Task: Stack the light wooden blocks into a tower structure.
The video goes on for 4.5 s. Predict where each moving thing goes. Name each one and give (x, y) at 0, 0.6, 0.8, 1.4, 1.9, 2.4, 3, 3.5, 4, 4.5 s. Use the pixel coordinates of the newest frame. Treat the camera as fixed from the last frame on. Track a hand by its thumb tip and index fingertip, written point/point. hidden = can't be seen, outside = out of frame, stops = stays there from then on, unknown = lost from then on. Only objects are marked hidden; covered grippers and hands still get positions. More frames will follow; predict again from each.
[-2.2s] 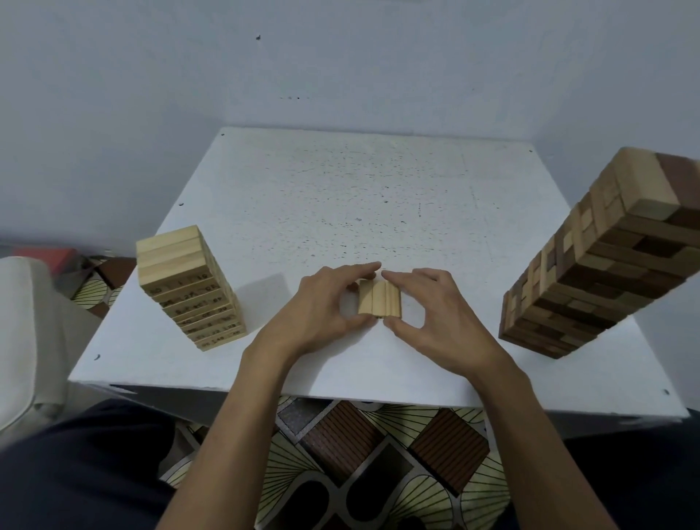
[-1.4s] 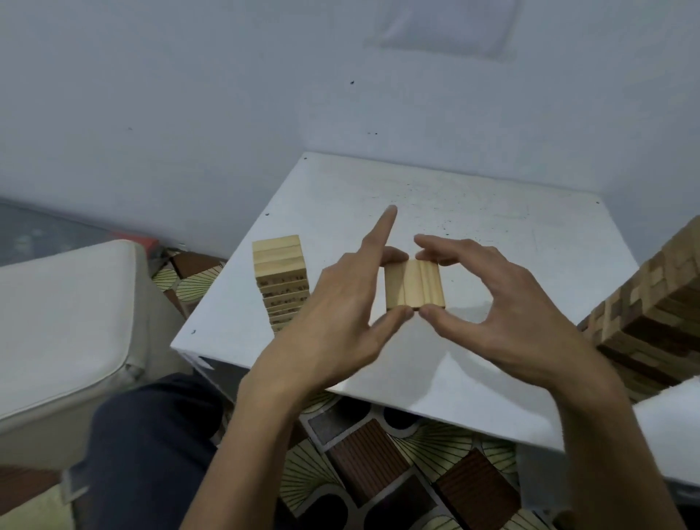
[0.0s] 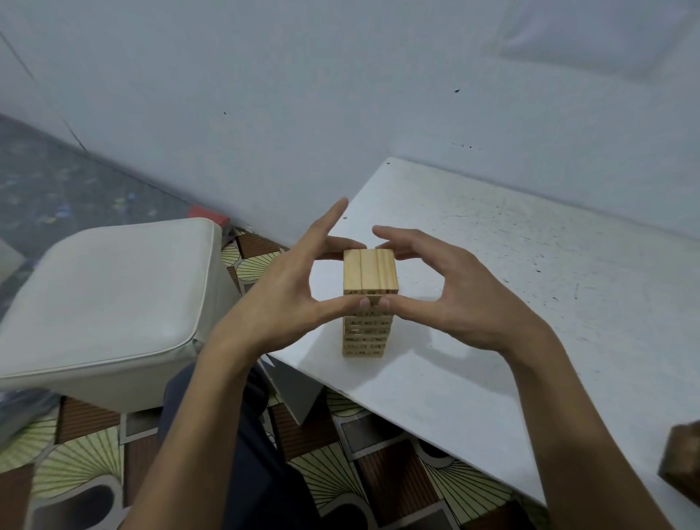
row of three light wooden blocks: (370, 271) (371, 271) (371, 271) (371, 271) (371, 271) (371, 271) (371, 271) (371, 271) (387, 264) (433, 244)
light wooden block tower: (367, 319) (367, 319) (367, 319) (367, 319) (367, 319) (367, 319) (367, 319) (369, 314) (382, 306) (423, 286)
left hand: (367, 298)/(343, 197) (318, 266)/(326, 234) (330, 272)/(333, 236) (340, 275)/(341, 239) (333, 286)/(349, 263) (328, 294)/(341, 271) (354, 364)/(344, 301) (354, 353)/(340, 291) (364, 341)/(350, 277) (400, 319)/(391, 257)
right hand: (379, 300)/(374, 229) (421, 271)/(410, 235) (411, 273)/(407, 237) (401, 290)/(395, 248) (389, 306)/(375, 275) (405, 311)/(399, 278) (376, 364)/(378, 309) (372, 359)/(370, 311) (383, 350)/(382, 306) (417, 329)/(419, 287)

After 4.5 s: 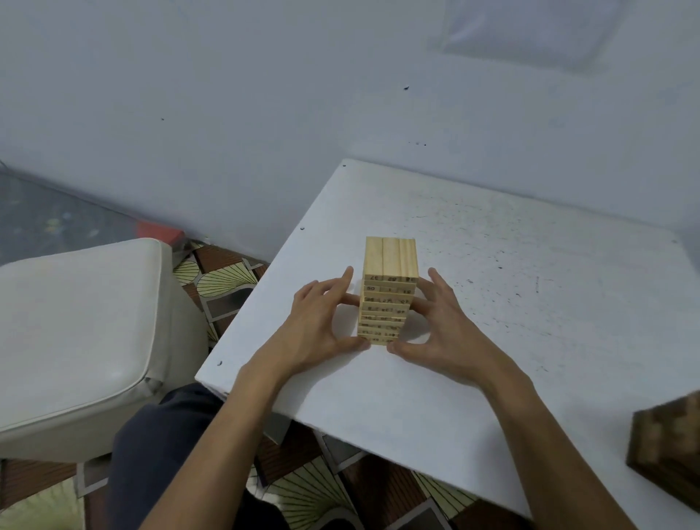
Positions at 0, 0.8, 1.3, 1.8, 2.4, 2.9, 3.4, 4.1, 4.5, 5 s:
row of three light wooden blocks: (392, 258) (460, 209) (482, 190) (488, 183) stops
light wooden block tower: (386, 302) (447, 249) (467, 230) (473, 223) stops
tall mixed dark wooden block tower: (669, 448) (669, 448) (669, 448) (669, 448) (669, 448) (669, 448) (669, 448) (669, 448) (669, 448) outside
left hand: (367, 335)/(353, 269) (423, 286)/(408, 213) (442, 263)/(429, 195) (446, 257)/(434, 190) (443, 260)/(429, 197) (439, 323)/(438, 270) (541, 457)/(547, 382) (650, 497)/(642, 392) (680, 508)/(662, 393) (653, 481)/(675, 396)
right hand: (386, 345)/(384, 298) (437, 292)/(440, 260) (454, 273)/(460, 244) (460, 266)/(466, 239) (465, 268)/(485, 238) (492, 331)/(498, 305) (549, 479)/(543, 435) outside outside (694, 512)/outside

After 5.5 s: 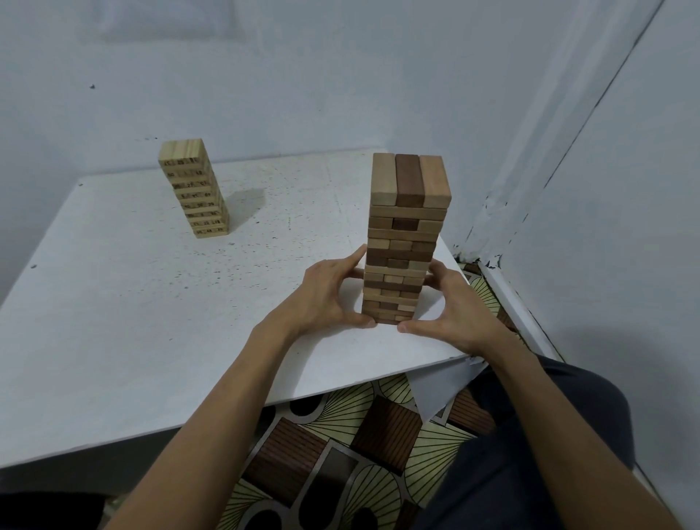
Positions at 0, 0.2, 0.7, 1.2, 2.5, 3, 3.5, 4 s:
tall mixed dark wooden block tower: (401, 245) (403, 245) (388, 237) (352, 224) (298, 181) (292, 171) (289, 164) (288, 162)
left hand: (381, 320)/(370, 259) (376, 321)/(365, 259) (365, 311)/(353, 253) (334, 295)/(324, 241) (291, 245)/(275, 200) (288, 232)/(271, 190) (287, 226)/(267, 180) (286, 223)/(256, 176)
right hand: (396, 326)/(411, 256) (395, 326)/(411, 257) (386, 316)/(400, 248) (354, 297)/(367, 232) (306, 244)/(311, 190) (302, 231)/(306, 180) (302, 223)/(305, 173) (300, 224)/(309, 173)

